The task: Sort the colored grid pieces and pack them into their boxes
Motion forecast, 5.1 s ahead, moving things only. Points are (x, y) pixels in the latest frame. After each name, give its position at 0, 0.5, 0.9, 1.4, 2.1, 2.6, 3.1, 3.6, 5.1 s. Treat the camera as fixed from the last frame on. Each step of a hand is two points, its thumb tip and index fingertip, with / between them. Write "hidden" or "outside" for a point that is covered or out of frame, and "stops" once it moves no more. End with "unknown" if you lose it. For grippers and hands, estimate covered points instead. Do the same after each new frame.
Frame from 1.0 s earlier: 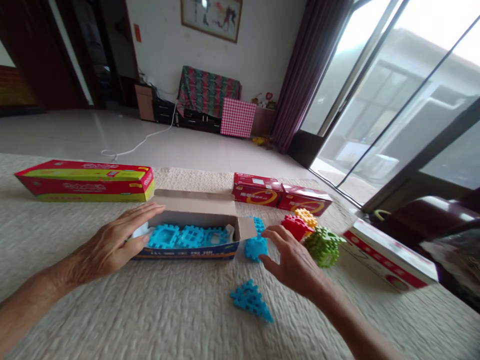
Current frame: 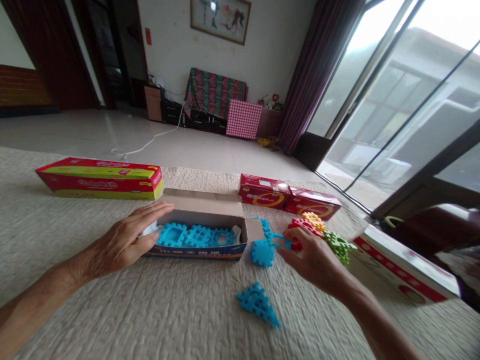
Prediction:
blue square piece with round hole: (280, 241) (228, 228) (219, 238) (215, 238) (215, 237) (222, 237) stops
solid blue square piece: (263, 253) (263, 253) (263, 253) (263, 253) (263, 253) (263, 253) (262, 253) (278, 228) (167, 234)
right hand: (282, 247)/(285, 241) (233, 238)/(230, 224) (237, 235)/(230, 227) (218, 237)/(215, 240) (217, 231)/(223, 241) (257, 209)/(251, 216) (268, 268)/(264, 252) (282, 237)/(282, 227) (176, 241)/(171, 228)

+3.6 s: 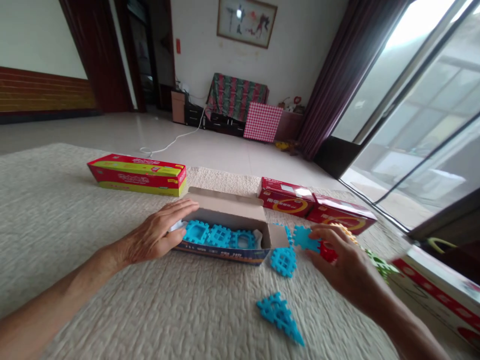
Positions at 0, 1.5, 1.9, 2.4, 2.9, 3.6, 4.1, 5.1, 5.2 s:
solid blue square piece: (305, 238) (191, 231) (189, 230) (196, 229) stops
blue square lattice piece: (283, 261) (283, 261) (283, 261) (283, 261) (283, 261) (283, 261) (284, 264) (303, 241) (273, 230)
right hand: (308, 248)/(309, 237) (200, 239)/(196, 225) (199, 239)/(198, 228) (202, 242)/(203, 224) (204, 240)/(203, 227) (291, 260)/(290, 250) (282, 275)/(281, 254) (300, 250)/(307, 234) (273, 242)/(276, 225)

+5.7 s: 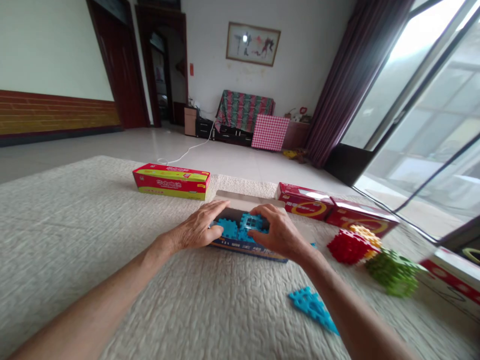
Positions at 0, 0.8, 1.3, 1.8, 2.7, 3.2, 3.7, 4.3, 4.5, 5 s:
blue square lattice piece: (253, 224) (247, 232) stops
blue square lattice piece: (310, 256) (310, 256) (312, 256) (295, 222) (273, 238) stops
small blue grid piece: hidden hidden hidden hidden (316, 240) (308, 233) (311, 222) (276, 229) (270, 236) (270, 236)
right hand: (254, 231)/(251, 216) (320, 260)/(313, 244) (313, 266)/(307, 248) (300, 232)/(297, 215) (328, 229)/(319, 219) (304, 234)/(295, 224) (310, 225)/(305, 212) (280, 236)/(271, 223) (284, 234)/(275, 220) (311, 241)/(298, 226)

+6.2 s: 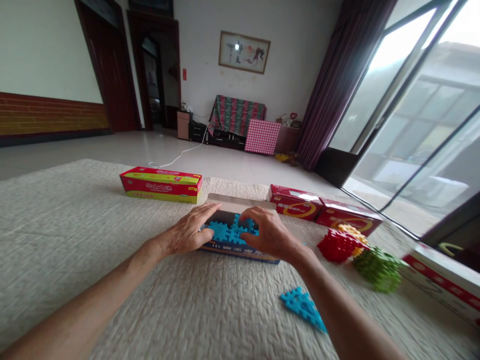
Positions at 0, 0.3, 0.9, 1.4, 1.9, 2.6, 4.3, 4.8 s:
blue cardboard box: (240, 237) (240, 237) (240, 237) (240, 237) (240, 237) (240, 237) (257, 249) (260, 247)
small blue grid piece: (243, 224) (240, 233) (240, 233) (240, 233) (240, 233) (240, 233) hidden hidden
small blue arched piece: hidden hidden (296, 247) (315, 220) (222, 222) (219, 230) hidden hidden
left hand: (209, 229)/(221, 207) (208, 229)/(222, 207) (208, 229)/(221, 207) (203, 231)/(221, 208) (201, 236)/(220, 202) (208, 225)/(216, 197) (218, 225)/(219, 212) (222, 224)/(225, 219)
right hand: (246, 234)/(239, 223) (265, 218)/(260, 209) (304, 255)/(292, 243) (307, 226)/(306, 211) (223, 230)/(218, 217) (290, 230)/(292, 221) (307, 240)/(302, 219) (314, 232)/(303, 227)

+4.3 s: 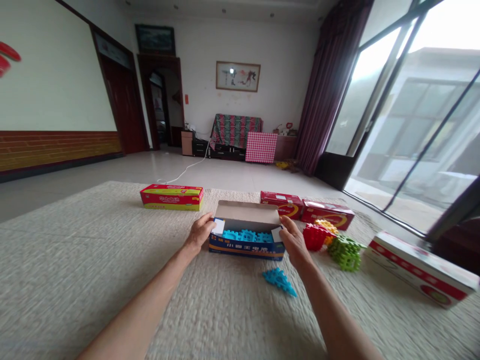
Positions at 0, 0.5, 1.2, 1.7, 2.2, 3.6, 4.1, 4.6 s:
blue triangular grid piece: (279, 280) (279, 280) (279, 280) (279, 279) (279, 276) (262, 233) (264, 236) (264, 236)
left hand: (215, 222)/(216, 214) (217, 221)/(220, 218) (213, 217)/(213, 222) (213, 217)/(213, 222) (226, 225)/(212, 198) (210, 217)/(213, 204) (210, 216)/(213, 204) (213, 213)/(215, 205)
right hand: (282, 229)/(280, 215) (283, 222)/(279, 220) (285, 287)/(277, 265) (283, 289)/(273, 270) (286, 285)/(279, 270) (269, 234)/(260, 224) (276, 232)/(266, 224) (283, 285)/(270, 272)

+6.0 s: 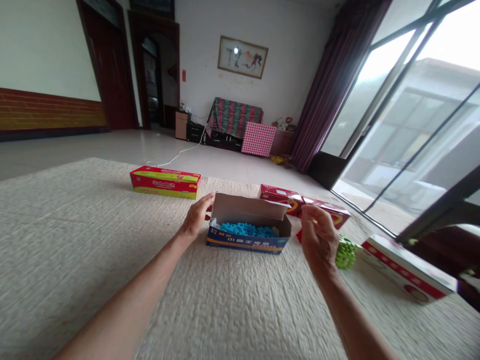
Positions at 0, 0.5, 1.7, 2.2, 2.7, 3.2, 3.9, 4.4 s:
blue cardboard box: (248, 234) (248, 233) (251, 233) (251, 234) (250, 234) (250, 233) (233, 205) (230, 197)
left hand: (210, 199)/(215, 194) (220, 214)/(219, 196) (220, 223)/(226, 213) (221, 221)/(226, 215) (224, 220)/(224, 219) (221, 235)/(227, 215) (211, 208)/(207, 198) (206, 199)/(201, 199)
right hand: (305, 215)/(302, 208) (288, 230)/(287, 220) (286, 232)/(283, 226) (287, 233)/(281, 229) (287, 234)/(281, 232) (286, 235)/(280, 233) (254, 219)/(258, 213) (248, 208)/(253, 209)

